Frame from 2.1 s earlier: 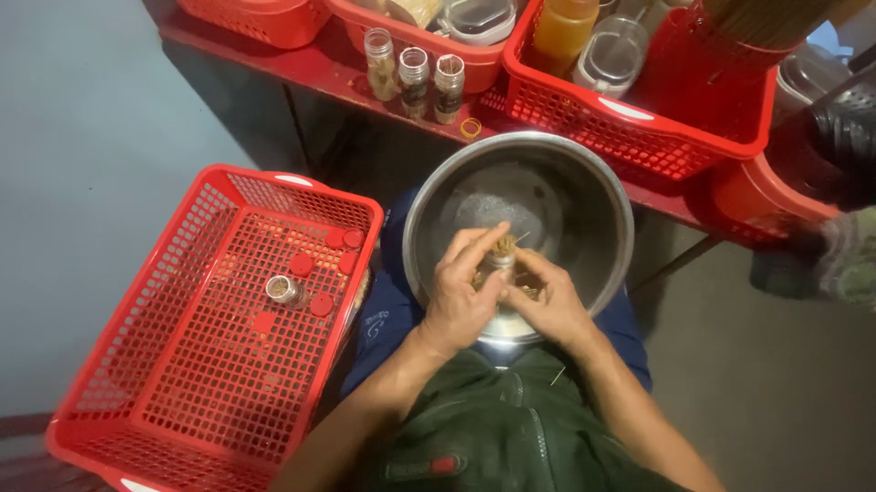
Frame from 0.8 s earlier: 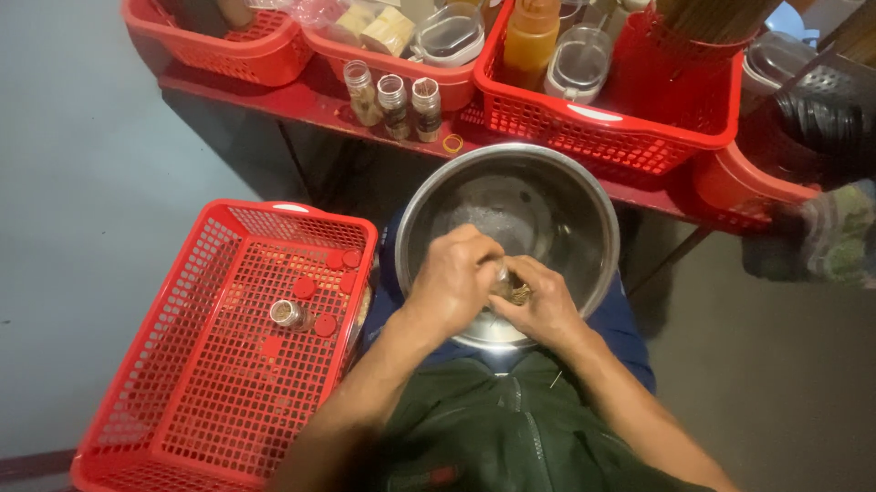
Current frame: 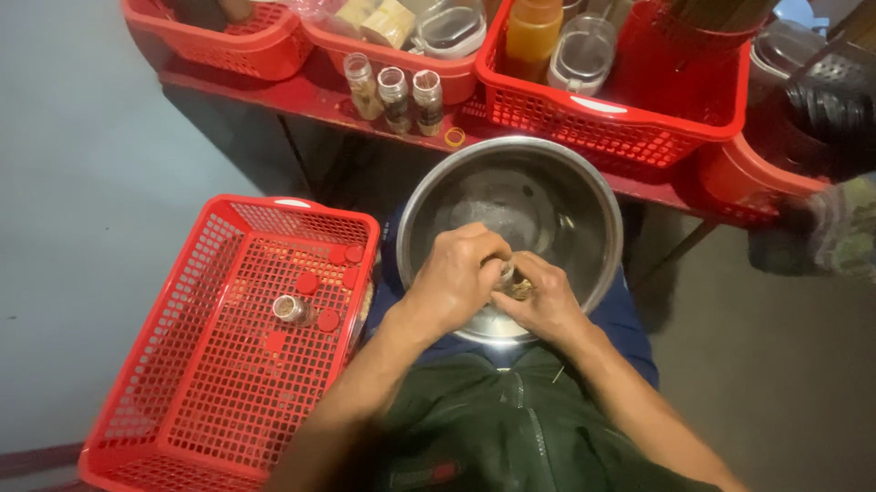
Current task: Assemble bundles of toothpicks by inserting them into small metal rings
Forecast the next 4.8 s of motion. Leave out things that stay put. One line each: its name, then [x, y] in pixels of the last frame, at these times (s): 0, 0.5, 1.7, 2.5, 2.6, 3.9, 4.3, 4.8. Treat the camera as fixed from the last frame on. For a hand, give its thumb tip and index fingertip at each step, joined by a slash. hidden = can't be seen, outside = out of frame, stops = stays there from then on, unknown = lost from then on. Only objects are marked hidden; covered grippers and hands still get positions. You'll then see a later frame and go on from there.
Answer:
clear toothpick jar: [508, 275] [508, 263] [490, 255] [490, 264] [491, 269] [479, 264] [480, 263] [472, 262]
small bunch of toothpicks: hidden hidden hidden hidden [496, 265] [544, 251] [534, 256] [531, 258]
left hand: [493, 255]/[503, 248] [507, 276]/[495, 225] [496, 270]/[479, 236] [485, 282]/[478, 248] [485, 287]/[482, 252] [488, 280]/[478, 242] [485, 277]/[481, 234] [473, 280]/[455, 234]
right hand: [491, 295]/[498, 260] [502, 287]/[506, 250] [494, 295]/[505, 226] [497, 278]/[500, 242] [495, 277]/[497, 247] [563, 246]/[558, 243] [556, 252]/[551, 248] [550, 250]/[549, 247]

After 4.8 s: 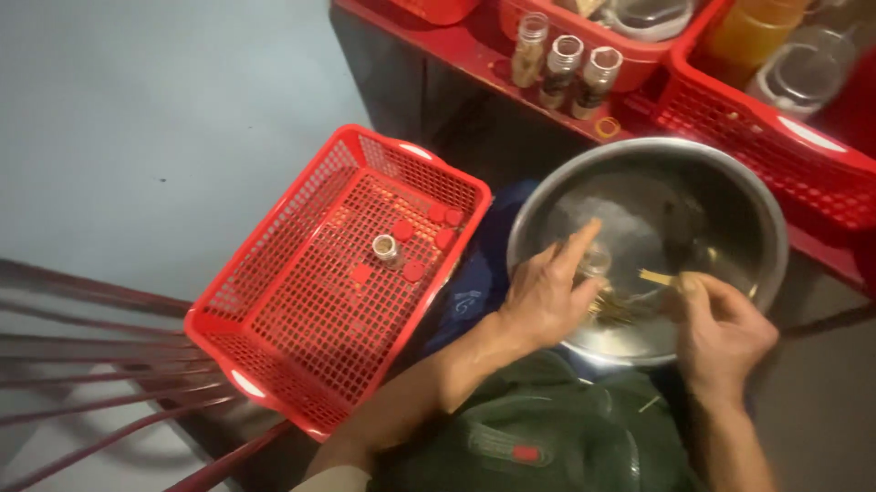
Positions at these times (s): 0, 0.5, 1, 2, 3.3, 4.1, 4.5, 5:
clear toothpick jar: [593, 262] [316, 200] [346, 258] stops
black-labeled toothpick jar: [387, 250] [387, 250] [387, 250] [387, 250] [601, 288] [602, 283] [610, 292] [612, 266]
small bunch of toothpicks: [660, 279] [655, 279] [648, 279] [646, 281] [635, 288] hidden hidden hidden
left hand: [599, 280]/[597, 227] [334, 199]/[312, 184] [353, 259]/[322, 230] [405, 263]/[399, 237] [609, 297]/[618, 279] [609, 293]/[615, 262] [616, 304]/[637, 263] [626, 276]/[634, 239]
right hand: [688, 278]/[685, 274] [682, 283]/[673, 283] [676, 284]/[667, 283] [673, 282]/[666, 282] [666, 288]/[658, 285] [640, 289]/[643, 271] [630, 292]/[631, 278] [624, 303]/[645, 262]

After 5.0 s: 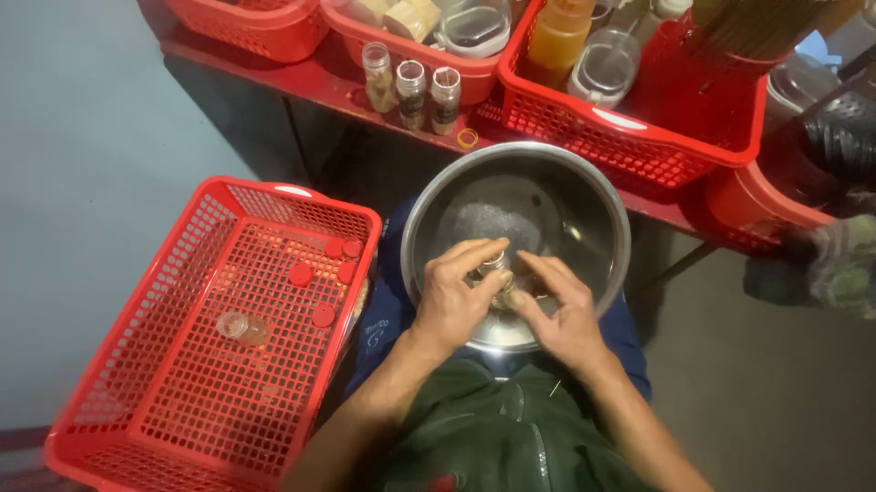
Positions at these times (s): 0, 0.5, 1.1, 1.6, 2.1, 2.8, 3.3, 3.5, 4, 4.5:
black-labeled toothpick jar: [493, 267] [515, 277] [524, 281] [501, 273] [503, 274] [341, 120] [319, 63] [327, 55] [330, 63] [330, 63]
black-labeled toothpick jar: [411, 94] [411, 94] [411, 94] [411, 94] [411, 94] [411, 94] [411, 94] [411, 94] [411, 94] [406, 111]
left hand: [504, 274]/[502, 239] [536, 295]/[532, 274] [542, 298]/[531, 253] [514, 292]/[510, 248] [505, 283]/[507, 240] [350, 117]/[313, 74] [332, 54]/[303, 21] [339, 48]/[315, 17] [385, 81]/[368, 32] [410, 108]/[405, 85]
right hand: [512, 297]/[520, 255] [515, 297]/[524, 257] [519, 296]/[524, 259] [497, 317]/[522, 237] [498, 311]/[521, 235] [486, 313]/[482, 254] [480, 295]/[471, 266] [480, 296]/[472, 269] [480, 302]/[476, 269] [488, 305]/[480, 274]

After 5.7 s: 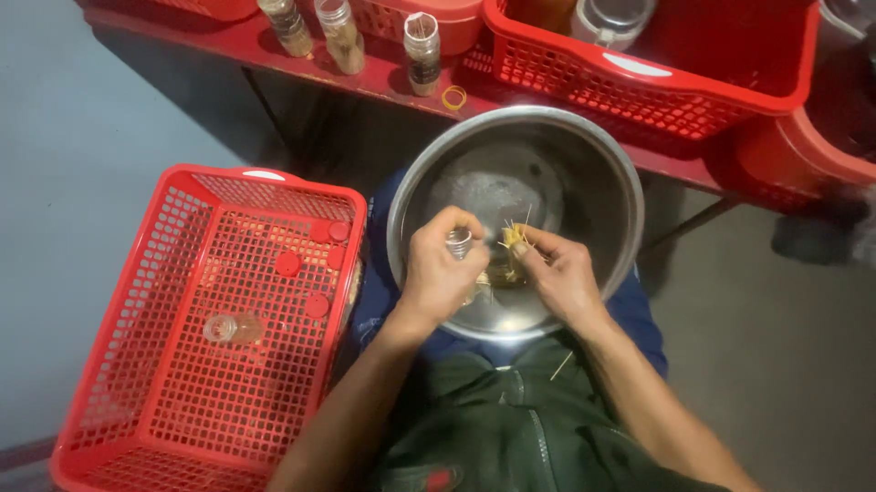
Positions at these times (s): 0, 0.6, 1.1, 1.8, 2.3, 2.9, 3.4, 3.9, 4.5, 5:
black-labeled toothpick jar: [458, 251] [477, 254] [460, 244] [472, 251] [472, 243] [503, 277] [501, 282] [501, 282] [505, 272] [500, 270]
toothpick bundle with yellow band: [515, 238] [505, 249] [488, 242] [498, 251] [483, 241] [480, 255] [479, 254] [470, 256] [471, 255] hidden
small bunch of toothpicks: hidden hidden hidden hidden [512, 262] [526, 273] [519, 293] [518, 289] [512, 279] [504, 276]
left hand: [483, 248]/[481, 233] [511, 262]/[503, 244] [488, 245]/[483, 223] [497, 256]/[498, 234] [483, 246]/[487, 233] [513, 299]/[508, 266] [519, 301]/[507, 283] [500, 303]/[499, 246] [526, 290]/[507, 252] [516, 283]/[512, 257]
right hand: [518, 246]/[511, 228] [522, 247]/[514, 232] [523, 246]/[528, 223] [514, 268]/[505, 248] [526, 272]/[519, 256] [537, 285]/[528, 267] [529, 305]/[523, 286] [522, 301]/[516, 282] [516, 294]/[512, 270] [519, 285]/[513, 264]

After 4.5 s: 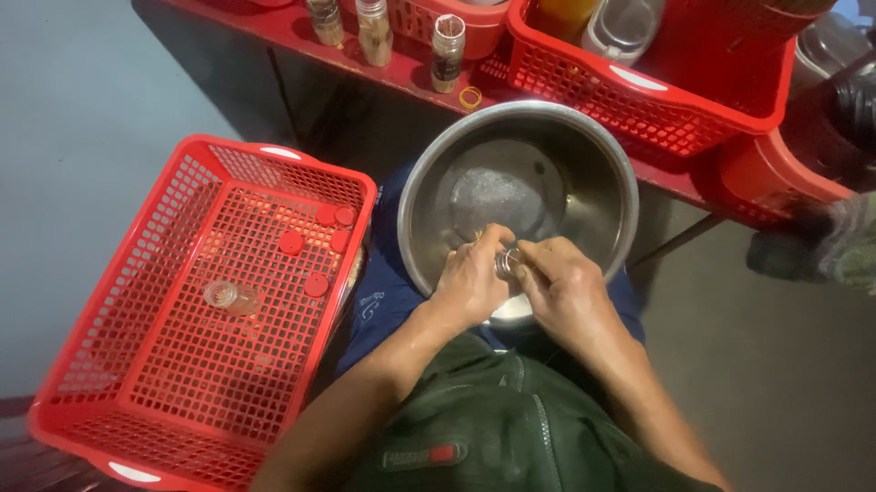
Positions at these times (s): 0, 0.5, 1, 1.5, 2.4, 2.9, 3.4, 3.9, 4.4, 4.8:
black-labeled toothpick jar: [504, 262] [499, 259] [491, 250] [500, 257] [500, 261] [498, 251] [493, 246] [490, 240] [513, 245] [539, 237]
small bunch of toothpicks: [516, 256] [508, 252] [496, 243] hidden hidden hidden hidden hidden hidden hidden
left hand: [525, 273]/[510, 236] [517, 264]/[515, 240] [517, 263]/[509, 233] [506, 262]/[512, 240] [511, 267]/[518, 245] [515, 264]/[514, 235] [510, 263]/[505, 240] [519, 255]/[512, 231] [540, 261]/[527, 220] [538, 266]/[514, 215]
right hand: [519, 269]/[516, 247] [521, 262]/[518, 241] [533, 255]/[535, 234] [505, 266]/[506, 246] [519, 263]/[511, 244] [520, 257]/[525, 226] [502, 283]/[502, 235] [536, 262]/[549, 210] [507, 279]/[519, 233] [529, 264]/[549, 219]

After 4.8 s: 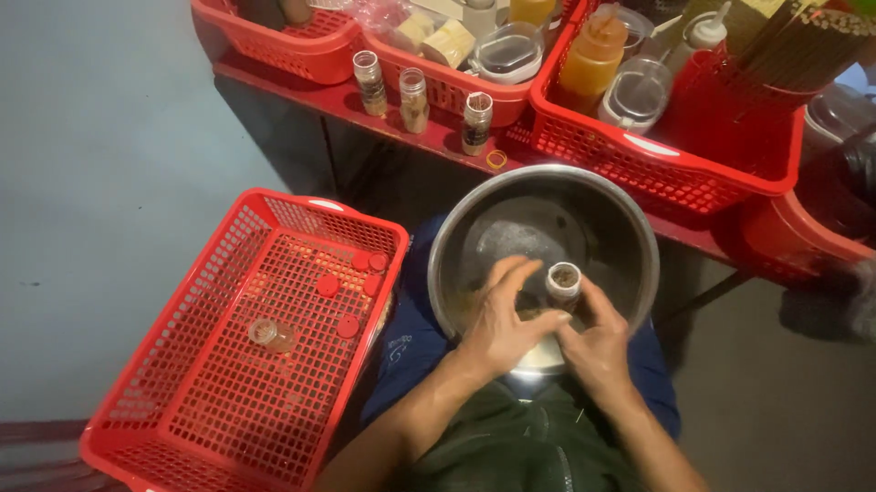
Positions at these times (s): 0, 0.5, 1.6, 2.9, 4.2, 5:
black-labeled toothpick jar: [561, 287] [538, 290] [519, 276] [436, 122] [444, 117] [444, 117]
left hand: [560, 315]/[536, 266] [548, 306]/[543, 266] [537, 293]/[522, 253] [454, 135]/[433, 102] [502, 310]/[501, 289] [522, 296]/[517, 293]
right hand: [552, 313]/[571, 270] [536, 331]/[557, 265] [534, 327]/[552, 268] [515, 343]/[512, 301] [504, 337]/[505, 312] [514, 312]/[525, 278]

